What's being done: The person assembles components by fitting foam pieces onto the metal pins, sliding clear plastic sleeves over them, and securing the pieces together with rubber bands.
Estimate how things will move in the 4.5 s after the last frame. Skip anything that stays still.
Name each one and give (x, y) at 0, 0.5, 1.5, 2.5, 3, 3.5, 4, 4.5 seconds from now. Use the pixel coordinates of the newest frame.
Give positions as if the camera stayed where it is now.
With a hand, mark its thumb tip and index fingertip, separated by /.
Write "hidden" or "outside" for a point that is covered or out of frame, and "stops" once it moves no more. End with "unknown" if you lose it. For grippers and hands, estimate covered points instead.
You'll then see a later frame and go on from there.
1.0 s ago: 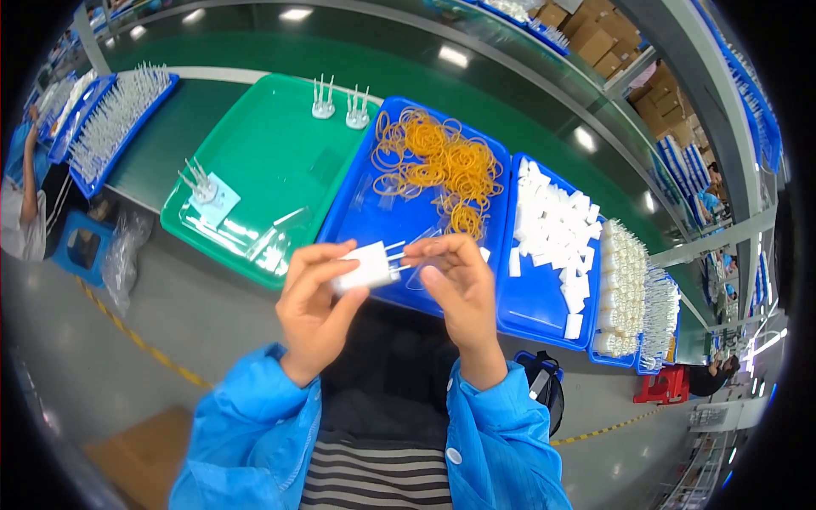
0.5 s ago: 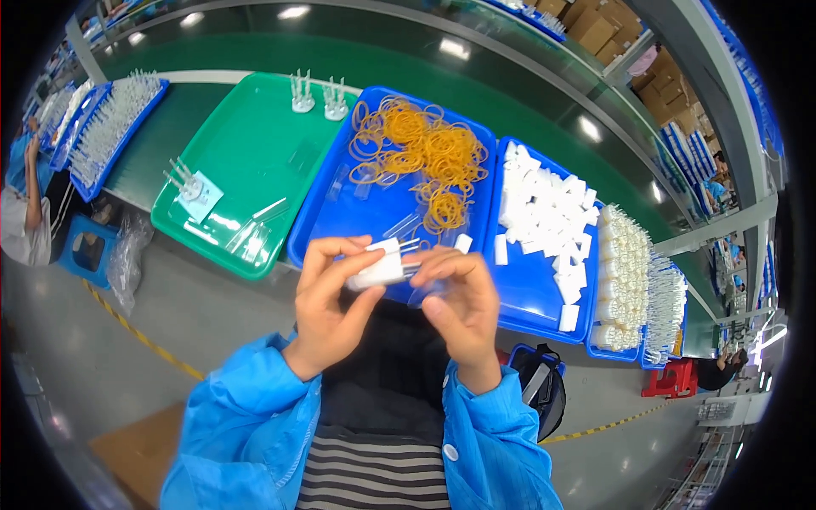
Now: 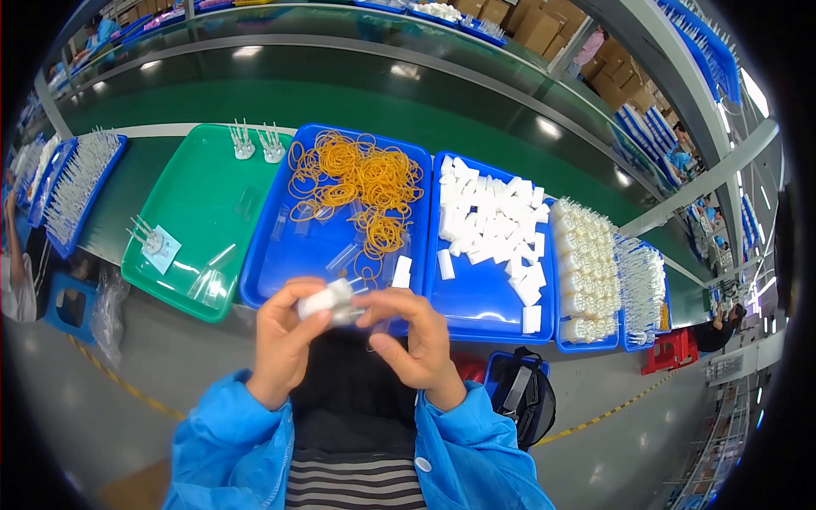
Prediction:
white pin assembly with foam pieces: (328, 303) (352, 308) (358, 310) (344, 293) (278, 291) (316, 304) (324, 304) (335, 305)
clear plastic sleeve: (376, 328) (410, 300) (409, 314) hidden hidden hidden hidden hidden
clear plastic sleeve: (344, 258) (344, 258) (344, 258) (344, 258) (359, 246) (357, 304) (363, 301) (367, 307)
left hand: (328, 314)/(324, 293) (361, 327)/(356, 303) (364, 324)/(364, 300) (346, 311)/(330, 276) (281, 310)/(268, 289) (323, 317)/(318, 291) (334, 321)/(329, 304) (332, 320)/(332, 296)
right hand: (371, 337)/(374, 306) (437, 286)/(427, 282) (419, 317)/(431, 303) (328, 316)/(366, 276) (359, 261)/(364, 242) (348, 325)/(364, 297) (361, 325)/(374, 298) (368, 323)/(373, 298)

